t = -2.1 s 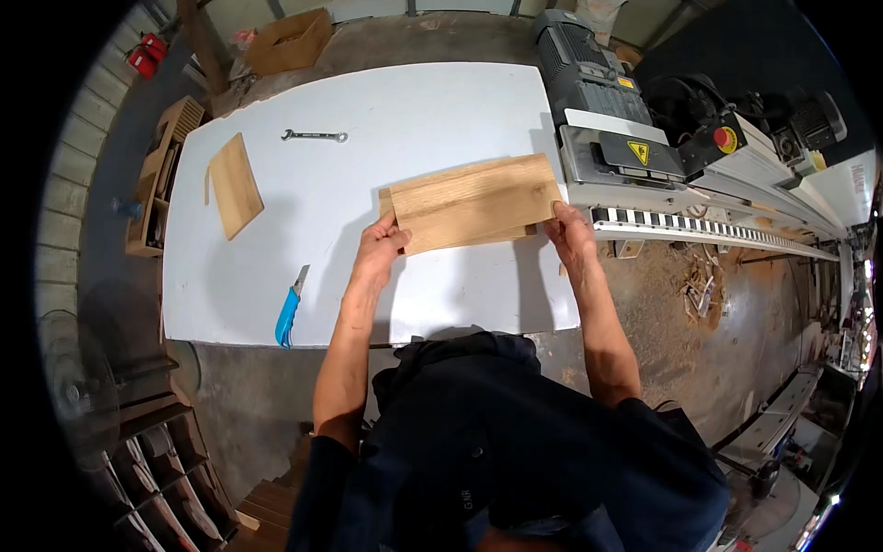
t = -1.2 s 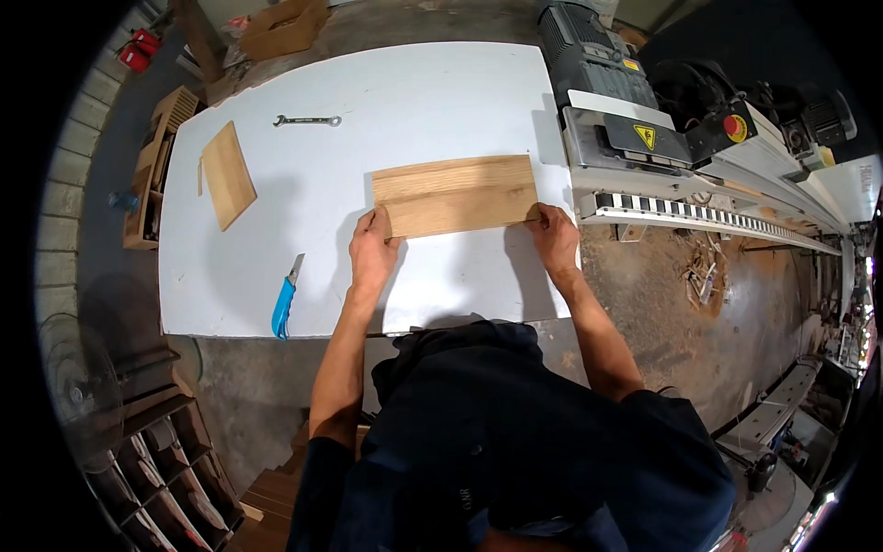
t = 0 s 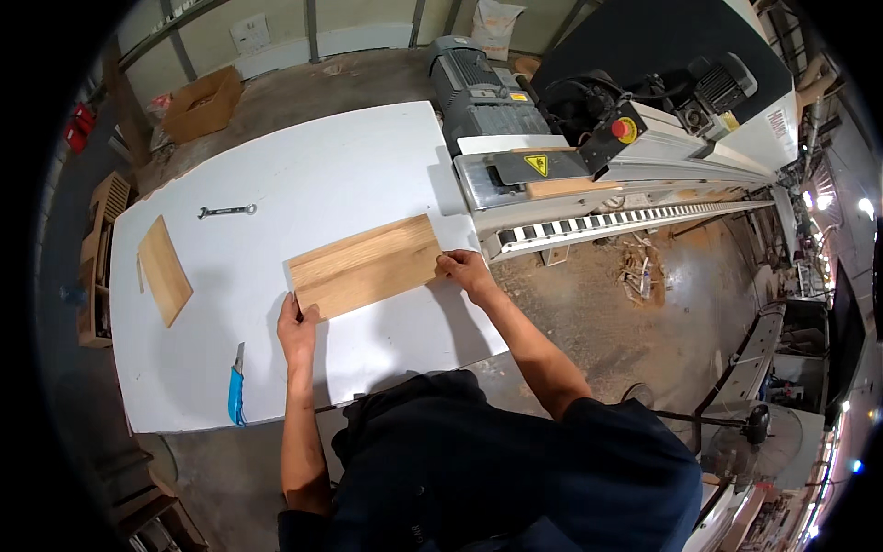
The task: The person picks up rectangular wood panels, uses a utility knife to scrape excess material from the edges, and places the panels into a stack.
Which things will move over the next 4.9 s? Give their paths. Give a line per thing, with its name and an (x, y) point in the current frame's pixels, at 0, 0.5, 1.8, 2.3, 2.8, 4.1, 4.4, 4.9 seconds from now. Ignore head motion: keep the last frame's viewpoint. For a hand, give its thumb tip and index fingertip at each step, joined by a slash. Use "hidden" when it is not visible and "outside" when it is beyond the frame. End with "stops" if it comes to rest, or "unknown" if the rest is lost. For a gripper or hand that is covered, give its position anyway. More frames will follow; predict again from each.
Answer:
blue utility knife: (236, 386) (236, 386) (232, 395) (282, 458) (319, 482) (333, 458) stops
rectangular wood panel: (568, 186) (500, 179) (275, 339) (239, 381) (249, 409) (257, 418) stops
left hand: (316, 306)/(297, 291) (319, 300)/(309, 284) (236, 379)/(222, 373) (309, 452)/(303, 455) (340, 459)/(332, 449) (353, 433)/(328, 429) stops
right hand: (442, 257)/(441, 260) (501, 190)/(479, 202) (362, 323)/(352, 316) (304, 379)/(299, 375) (282, 362)/(268, 344) (281, 394)/(257, 372) stops

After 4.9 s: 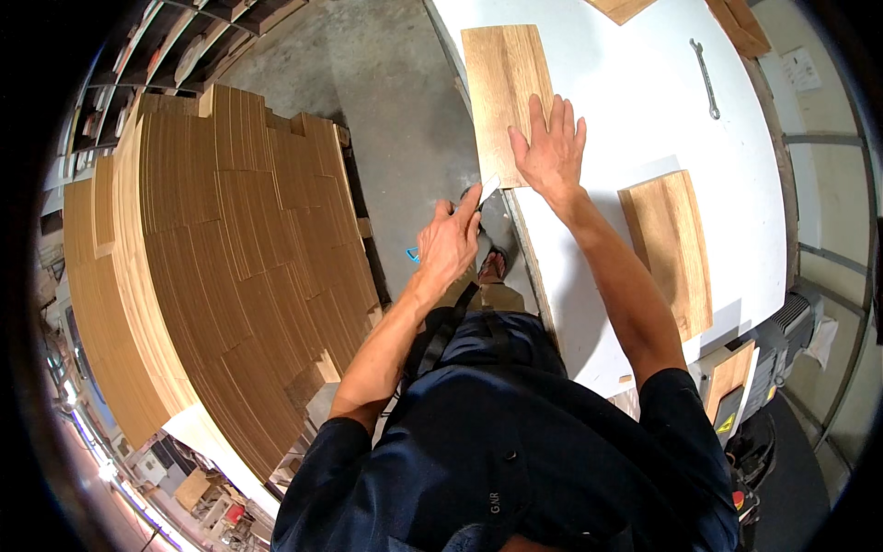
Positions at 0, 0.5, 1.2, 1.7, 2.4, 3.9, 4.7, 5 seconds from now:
blue utility knife: (462, 214) (461, 210) (458, 185) (455, 160) (455, 157) (432, 37) (430, 43) (403, 94)
left hand: (475, 220)/(477, 188) (474, 216)/(476, 185) (471, 191)/(471, 162) (467, 167)/(469, 138) (469, 167)/(468, 139) (452, 51)/(429, 33) (439, 56)/(448, 48) (446, 104)/(474, 88)
right hand: (514, 131)/(538, 99) (515, 132)/(539, 99) (514, 133)/(539, 100) (514, 134)/(540, 102) (514, 138)/(537, 104) (518, 149)/(537, 109) stops

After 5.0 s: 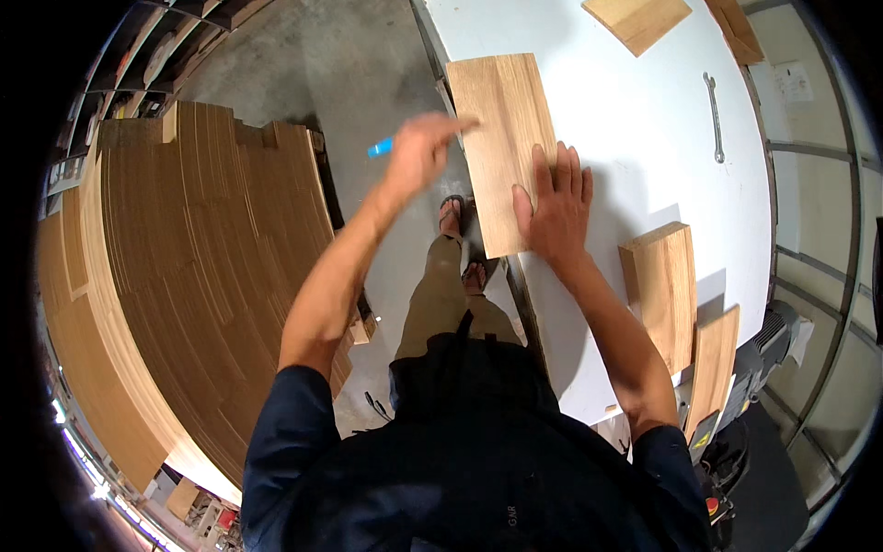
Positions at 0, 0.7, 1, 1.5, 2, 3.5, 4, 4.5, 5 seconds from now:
blue utility knife: (400, 141) (387, 113) (429, 280) (411, 271) (356, 66) (485, 18) stops
rectangular wood panel: (504, 153) (505, 153) (505, 153) (499, 150) (500, 153) (643, 294) hidden hidden hidden
rectangular wood panel: (712, 367) (712, 367) (712, 367) (712, 367) (712, 367) (712, 367) (712, 367) (737, 331) (746, 310)
rectangular wood panel: hidden (706, 406) (706, 406) (706, 406) (706, 406) (711, 392) (681, 336) (662, 314) (662, 314)
left hand: (442, 137)/(474, 120) (432, 90)/(459, 69) (473, 299)/(508, 284) (466, 258)/(495, 232) (409, 43)/(426, 21) (649, 234)/(644, 214) (658, 282)/(665, 238) (705, 237)/(700, 204) (718, 204)/(723, 185)
right hand: (520, 193)/(540, 151) (523, 190)/(541, 150) (524, 188)/(544, 148) (521, 189)/(541, 148) (521, 192)/(542, 150) (689, 386)/(680, 374) (647, 332)/(644, 326) (676, 367)/(671, 358) (693, 357)/(696, 340)

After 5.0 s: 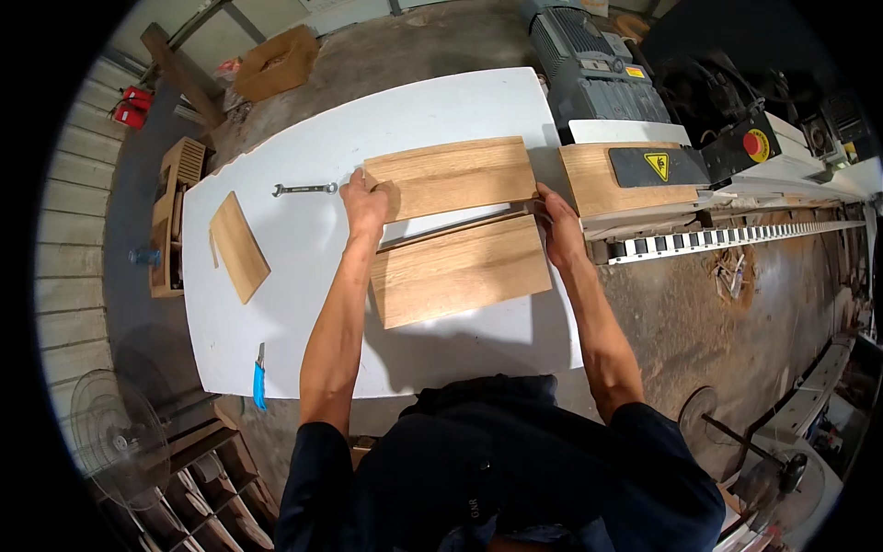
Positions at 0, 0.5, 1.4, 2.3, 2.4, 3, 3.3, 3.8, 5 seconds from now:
thick stack of wood panels: (459, 265) (468, 262) (453, 285) (457, 289) (456, 289) (460, 298) (449, 310) (342, 392) outside
rectangular wood panel: (450, 177) (468, 265) hidden hidden hidden hidden hidden hidden hidden
left hand: (380, 185)/(367, 173) (404, 279)/(384, 257) (409, 322)/(380, 288) (407, 331)/(366, 285) (406, 331)/(367, 285) (395, 342)/(373, 286) (385, 359)/(362, 305) (268, 437)/(295, 423) outside
right hand: (548, 195)/(535, 186) (555, 259)/(549, 257) (520, 305)/(548, 248) (518, 315)/(542, 254) (518, 314)/(542, 254) (526, 324)/(541, 255) (522, 329)/(529, 257) (341, 319)/(365, 312) outside

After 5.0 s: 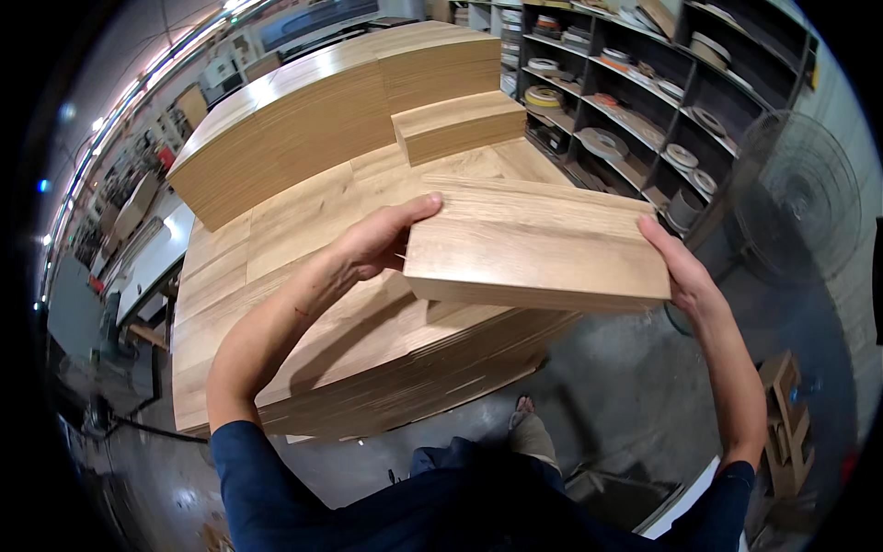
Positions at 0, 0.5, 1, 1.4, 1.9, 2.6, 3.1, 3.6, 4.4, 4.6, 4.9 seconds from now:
thick stack of wood panels: (535, 246) (451, 139) (447, 130) (449, 127) (441, 117) (445, 113) (441, 116) (438, 119) (440, 115) (444, 115) (449, 103)
left hand: (429, 197)/(435, 225) (374, 117)/(386, 139) (376, 107)/(383, 127) (379, 106)/(385, 126) (375, 103)/(381, 124) (415, 143)/(397, 136) (404, 149)/(390, 142) (407, 156)/(393, 149) (366, 118)/(376, 119) (375, 115)/(388, 119) (380, 106)/(361, 114)
right hand: (638, 220)/(613, 228) (524, 95)/(515, 104) (514, 92)/(507, 100) (516, 138)/(514, 109) (506, 123)/(509, 111) (508, 120)/(505, 117) (505, 121)/(503, 122) (498, 134)/(502, 132) (517, 79)/(499, 89) stops

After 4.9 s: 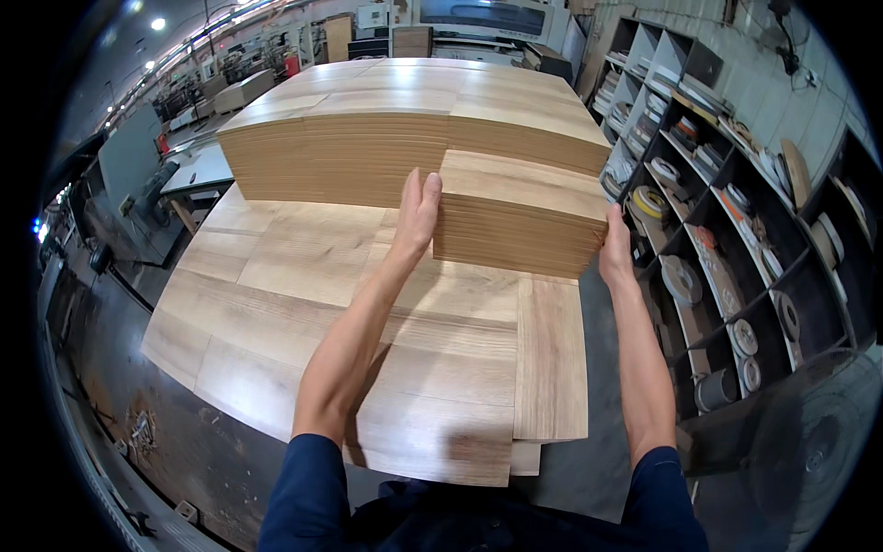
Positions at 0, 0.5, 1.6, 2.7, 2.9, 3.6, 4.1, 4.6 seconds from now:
left hand: (431, 178)/(419, 171) outside unknown
right hand: (615, 207)/(597, 202) (618, 250)/(610, 233) unknown

